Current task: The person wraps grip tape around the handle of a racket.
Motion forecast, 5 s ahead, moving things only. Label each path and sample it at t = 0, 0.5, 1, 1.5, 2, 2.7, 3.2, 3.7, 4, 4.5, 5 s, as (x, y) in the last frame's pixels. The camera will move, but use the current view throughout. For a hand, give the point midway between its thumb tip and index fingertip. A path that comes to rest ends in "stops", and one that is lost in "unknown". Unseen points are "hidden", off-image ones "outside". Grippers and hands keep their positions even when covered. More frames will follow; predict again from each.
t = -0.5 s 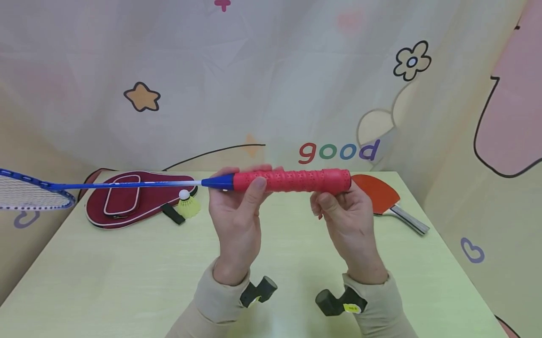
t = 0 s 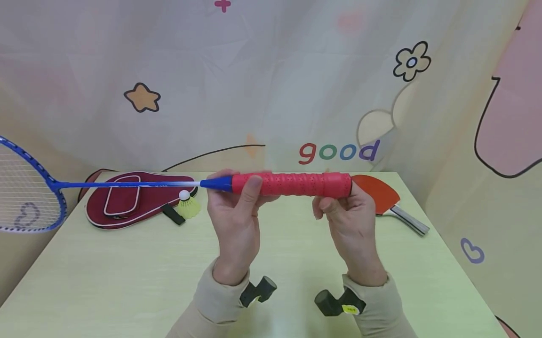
right hand: (322, 183) (325, 181) (325, 180) (330, 183) (327, 178) (339, 175) (338, 178) (332, 183) (331, 184) (323, 188) unknown

